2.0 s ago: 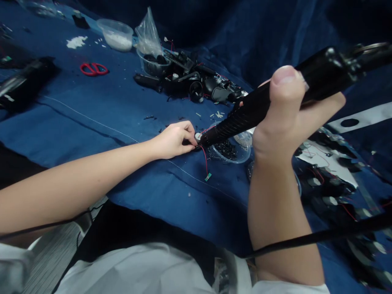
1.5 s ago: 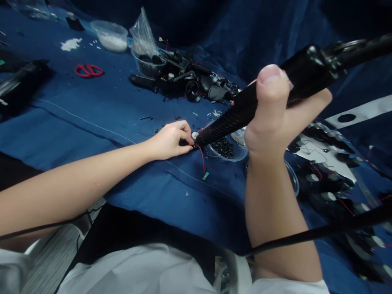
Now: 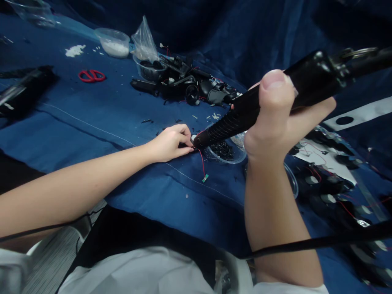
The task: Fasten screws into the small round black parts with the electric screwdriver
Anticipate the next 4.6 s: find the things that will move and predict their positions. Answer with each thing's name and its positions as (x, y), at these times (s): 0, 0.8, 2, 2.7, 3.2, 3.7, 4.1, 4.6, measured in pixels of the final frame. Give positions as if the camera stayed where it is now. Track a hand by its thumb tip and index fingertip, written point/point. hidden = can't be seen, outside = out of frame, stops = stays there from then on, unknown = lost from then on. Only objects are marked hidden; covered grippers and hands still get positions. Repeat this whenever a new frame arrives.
black corded electric screwdriver: (257, 105) (257, 108) (254, 111) (260, 108) (255, 110) (248, 116) (245, 120) (244, 106)
right hand: (271, 75)/(256, 109) (265, 71)/(252, 109) (267, 80)/(253, 109) (276, 76)/(260, 109) (268, 73)/(260, 111) (238, 83)/(247, 113) (225, 109)/(236, 124) (232, 81)/(237, 104)

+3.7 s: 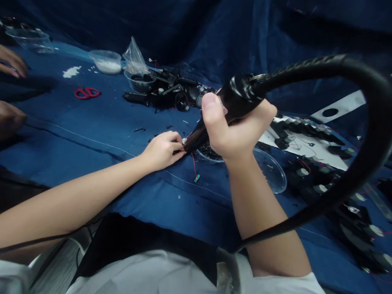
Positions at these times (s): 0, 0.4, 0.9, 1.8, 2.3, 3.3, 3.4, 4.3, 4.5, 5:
black corded electric screwdriver: (214, 118) (211, 122) (214, 109) (217, 105) (218, 105) (227, 111) (304, 91) (280, 165) (276, 165) (283, 193)
left hand: (185, 151)/(183, 152) (186, 150)/(183, 151) (184, 151)/(185, 152) (183, 152)/(185, 151) (183, 151)/(186, 151) (181, 151)/(184, 149) (180, 152)/(182, 147) (154, 137)/(168, 136) (154, 135)/(169, 133) (198, 209)/(213, 207)
right hand: (200, 93)/(214, 116) (192, 114)/(206, 126) (198, 91)/(210, 109) (207, 74)/(209, 89) (208, 73)/(209, 87) (249, 66)/(225, 88) outside/(306, 61) (336, 163)/(316, 155) (330, 163)/(304, 156) (316, 218)/(286, 172)

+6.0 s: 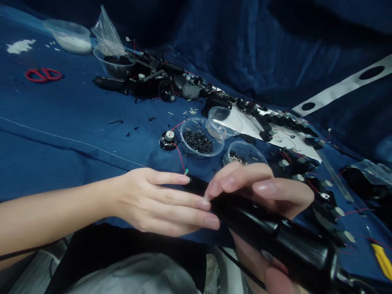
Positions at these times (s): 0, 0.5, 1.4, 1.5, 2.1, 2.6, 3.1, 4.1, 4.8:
black corded electric screwdriver: (260, 226) (257, 236) (259, 230) (263, 215) (303, 166) (301, 169) (303, 170) (291, 158) (282, 156)
small round black part with silver center and red wires: (168, 140) (168, 140) (168, 140) (169, 139) (169, 138) (170, 138) (169, 139) (169, 158) (169, 158)
left hand: (180, 223)/(183, 229) (176, 218)/(177, 230) (173, 200)/(179, 207) (164, 173)/(178, 167) (165, 149)/(170, 146) (166, 149)/(171, 144) (167, 149)/(171, 146) (170, 102)/(170, 100) (224, 98)/(222, 98)
right hand: (290, 239)/(261, 192) (265, 230)/(247, 207) (254, 223)/(226, 185) (311, 204)/(252, 169) (387, 176)/(323, 151) (381, 172)/(313, 151) (388, 174)/(316, 151) (360, 167)/(320, 155) (347, 162)/(310, 153)

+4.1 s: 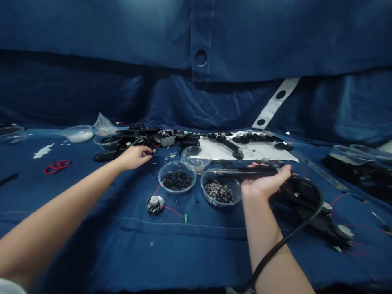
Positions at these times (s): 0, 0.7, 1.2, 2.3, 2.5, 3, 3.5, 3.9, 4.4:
black corded electric screwdriver: (251, 172) (245, 172) (248, 174) (204, 196) (204, 196) (204, 194) (201, 195) stops
long black plastic housing piece: hidden (192, 142) (148, 143) (140, 214) (140, 214) (143, 215) (138, 211) (139, 212) (137, 208)
left hand: (152, 157)/(153, 154) (194, 139)/(193, 139) (154, 130)/(155, 129) (150, 225)/(154, 207) (151, 225)/(156, 208) (152, 224)/(157, 212) (145, 222)/(150, 213) (147, 222)/(152, 216) (143, 220)/(151, 211)
right hand: (292, 166)/(267, 164) (285, 164)/(262, 164) (295, 166)/(264, 165) (231, 183)/(211, 180) (231, 181)/(211, 179) (230, 178)/(210, 178) (224, 180)/(207, 179) (225, 178)/(207, 179) (215, 180)/(205, 180)

